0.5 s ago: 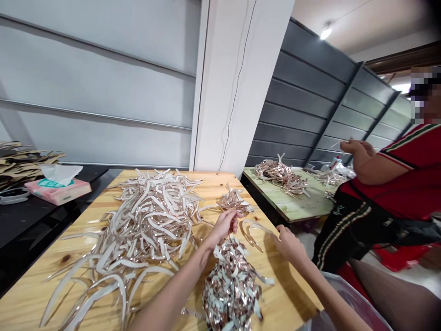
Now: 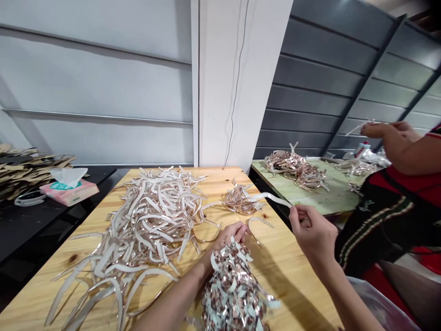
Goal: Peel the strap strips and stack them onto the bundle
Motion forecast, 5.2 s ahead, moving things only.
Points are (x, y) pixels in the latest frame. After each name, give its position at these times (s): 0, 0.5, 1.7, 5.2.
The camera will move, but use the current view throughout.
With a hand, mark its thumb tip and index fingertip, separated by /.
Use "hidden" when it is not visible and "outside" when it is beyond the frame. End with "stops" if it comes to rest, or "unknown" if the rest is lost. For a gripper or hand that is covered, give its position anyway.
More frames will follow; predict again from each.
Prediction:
white and rose-gold strap strip: (270, 197) (241, 224) (248, 223) (226, 229)
left hand: (251, 228)/(252, 236) (240, 215)/(242, 222) (239, 217)/(242, 227) unknown
right hand: (291, 209)/(292, 211) (240, 226)/(243, 230) (256, 222)/(257, 224) (247, 220)/(250, 233)

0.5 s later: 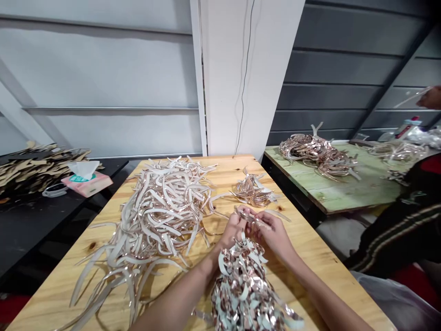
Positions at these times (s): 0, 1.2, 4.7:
white and rose-gold strap strip: (252, 218) (260, 217) (236, 223)
right hand: (251, 220)/(255, 224) (270, 216)/(271, 218) (260, 215)/(263, 228)

